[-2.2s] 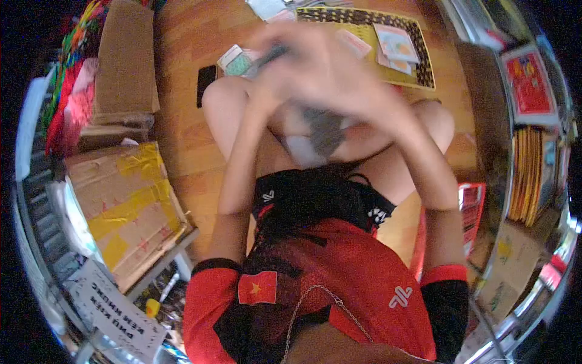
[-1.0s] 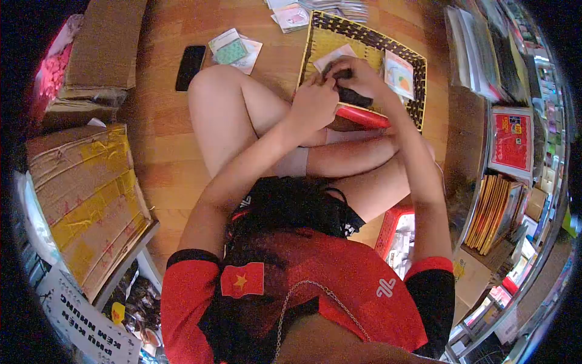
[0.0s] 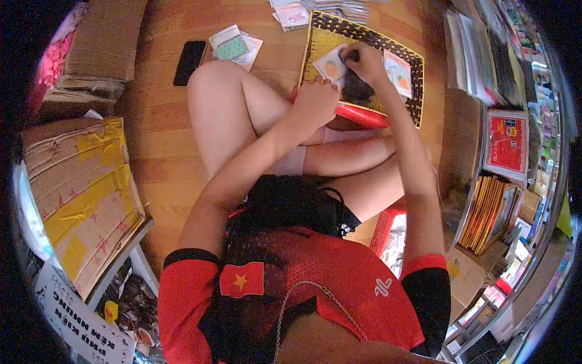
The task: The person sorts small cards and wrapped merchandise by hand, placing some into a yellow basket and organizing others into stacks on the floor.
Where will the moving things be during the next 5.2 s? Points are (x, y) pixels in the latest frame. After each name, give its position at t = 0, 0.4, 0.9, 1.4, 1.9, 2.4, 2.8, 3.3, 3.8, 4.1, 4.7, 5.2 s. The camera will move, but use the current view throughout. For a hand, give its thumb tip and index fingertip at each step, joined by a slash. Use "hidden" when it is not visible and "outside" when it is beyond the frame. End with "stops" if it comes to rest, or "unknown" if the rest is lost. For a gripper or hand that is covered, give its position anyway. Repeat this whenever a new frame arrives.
dark grey cloth: (356, 80) (355, 81) (342, 80) (344, 85) (352, 78) (350, 84) (350, 80) (343, 77) (339, 83) (339, 76) (340, 85) (352, 88)
right hand: (348, 62)/(344, 55) (350, 63)/(343, 55) (334, 58)/(328, 48) (337, 72)/(329, 66) (352, 60)/(342, 57) (348, 62)/(340, 58) (357, 65)/(349, 59) (339, 69)/(334, 64) (328, 73)/(332, 63) (331, 57)/(332, 52) (336, 80)/(326, 73) (346, 79)/(337, 76)

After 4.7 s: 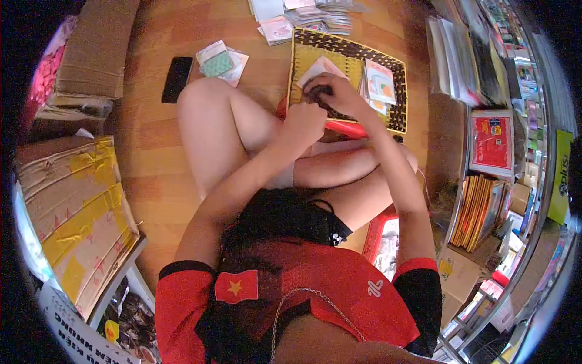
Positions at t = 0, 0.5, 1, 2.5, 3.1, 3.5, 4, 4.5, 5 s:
dark grey cloth: (325, 98) (336, 101) (348, 101) (369, 131) (375, 110) (339, 73) (342, 71) (344, 72) (340, 88)
wrapped card with orange fruit print: (321, 75) (316, 77) (317, 79) (341, 89) (353, 84) (343, 86) (344, 85) (344, 85) (341, 77)
left hand: (321, 122)/(314, 120) (322, 122)/(314, 118) (323, 121)/(315, 117) (327, 107)/(331, 85) (360, 104)/(372, 77) (344, 76)/(347, 58) (341, 76)/(345, 64) (341, 72)/(343, 66) (336, 92)/(343, 84)
right hand: (321, 93)/(311, 88) (331, 92)/(322, 89) (334, 89)/(328, 86) (367, 135)/(373, 118) (381, 106)/(390, 103) (348, 102)/(344, 99) (344, 105)/(348, 104) (343, 109)/(345, 108) (343, 104)/(347, 104)

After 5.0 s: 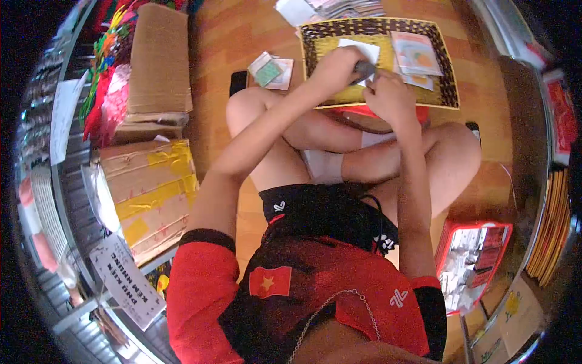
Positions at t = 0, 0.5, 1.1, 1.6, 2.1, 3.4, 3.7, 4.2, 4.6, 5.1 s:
dark grey cloth: (363, 70) (361, 78) (358, 83) (359, 83) (355, 91) (348, 62) (350, 62) (345, 69) (358, 63) (349, 75)
wrapped card with orange fruit print: (359, 57) (353, 62) (350, 69) (347, 72) (346, 73) (350, 56) (352, 58) (353, 58) (353, 60) (353, 65)
left hand: (360, 74)/(365, 65) (356, 83)/(364, 71) (358, 89)/(366, 77) (358, 89)/(362, 78) (350, 98)/(356, 84) (350, 73)/(346, 55) (349, 68)/(351, 55) (344, 74)/(351, 62) (352, 67)/(358, 61) (347, 90)/(352, 67)
right hand: (370, 86)/(379, 86) (370, 93)/(378, 86) (374, 101)/(379, 99) (373, 95)/(378, 97) (371, 95)/(378, 92) (371, 94)/(378, 92) (371, 90)/(372, 85) (370, 91)/(372, 86) (370, 91)/(374, 88) (373, 86)/(376, 82)

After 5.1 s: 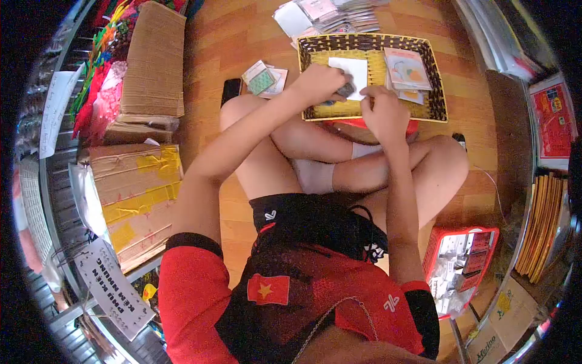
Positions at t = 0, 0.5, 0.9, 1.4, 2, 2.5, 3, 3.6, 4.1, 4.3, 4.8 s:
dark grey cloth: (345, 87) (246, 64) (238, 90) (215, 94) (315, 58) (359, 81) (361, 85) (348, 71) (348, 77) (351, 101) (339, 103)
wrapped card with orange fruit print: (348, 77) (258, 33) (257, 72) stops
wrapped card with orange fruit print: (406, 69) (406, 69) (407, 68) (402, 71) (345, 83) (350, 91) (348, 97) (346, 94) (347, 96) (347, 86) (347, 87)
left hand: (342, 101)/(348, 80) (244, 47)/(243, 47) (238, 79)/(229, 81) (214, 84)/(210, 85) (324, 58)/(312, 42) (352, 80)/(358, 70) (352, 83)/(363, 73) (346, 76)/(351, 64) (345, 81)/(344, 69) (345, 104)/(350, 91) (331, 98)/(341, 91)
right hand: (368, 98)/(370, 95) (378, 83)/(378, 79) (384, 81)/(384, 76) (391, 88)/(404, 75) (357, 89)/(364, 87) (369, 99)/(375, 95) (370, 96)/(378, 91) (372, 96)/(377, 93) (373, 95)/(375, 95) (372, 94)/(374, 94) (370, 92)/(379, 92)

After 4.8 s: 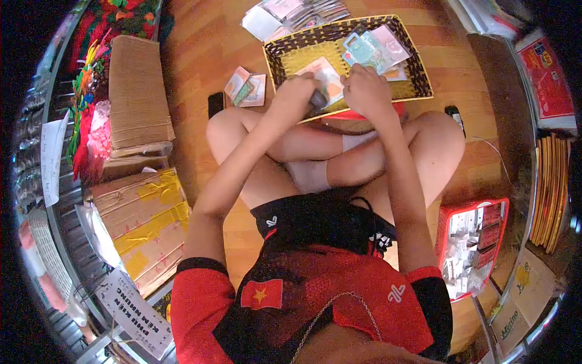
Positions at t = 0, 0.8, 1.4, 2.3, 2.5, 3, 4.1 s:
dark grey cloth: (316, 100) (335, 84) (322, 70) (341, 78) (312, 68) (385, 54) (316, 69)
wrapped card with orange fruit print: (322, 81) (327, 92) (327, 91) (334, 93) (327, 86) (330, 87) (306, 80)
left hand: (308, 97)/(317, 87) (330, 86)/(333, 72) (320, 76)/(320, 61) (336, 86)/(336, 69) (312, 73)/(304, 57) (343, 95)/(323, 63) (305, 102)/(297, 109)
right hand: (345, 83)/(355, 80) (349, 82)/(356, 82) (349, 83)/(357, 80) (361, 73)/(358, 59) (357, 73)/(357, 57) (383, 55)/(396, 40) (315, 69)/(320, 57)

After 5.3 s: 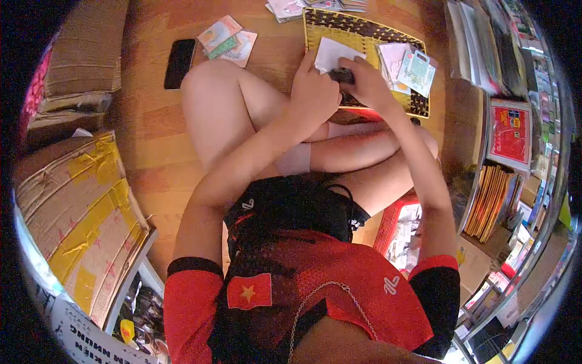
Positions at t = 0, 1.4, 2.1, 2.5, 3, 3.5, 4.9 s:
dark grey cloth: (342, 77) (346, 74) (347, 58) (337, 61) (327, 57) (356, 81) (446, 109)
wrapped card with orange fruit print: (336, 58) (333, 58) (334, 60) (327, 57) (322, 53) (338, 59) (290, 53)
left hand: (335, 93)/(320, 93) (334, 92)/(322, 91) (334, 92)/(319, 91) (334, 89)/(319, 89) (333, 93)/(318, 91) (333, 87)/(319, 86) outside
right hand: (342, 83)/(341, 64) (347, 74)/(339, 61) (348, 55)/(344, 42) (338, 58)/(334, 46) (326, 56)/(322, 44) (356, 79)/(353, 66) (452, 114)/(456, 112)

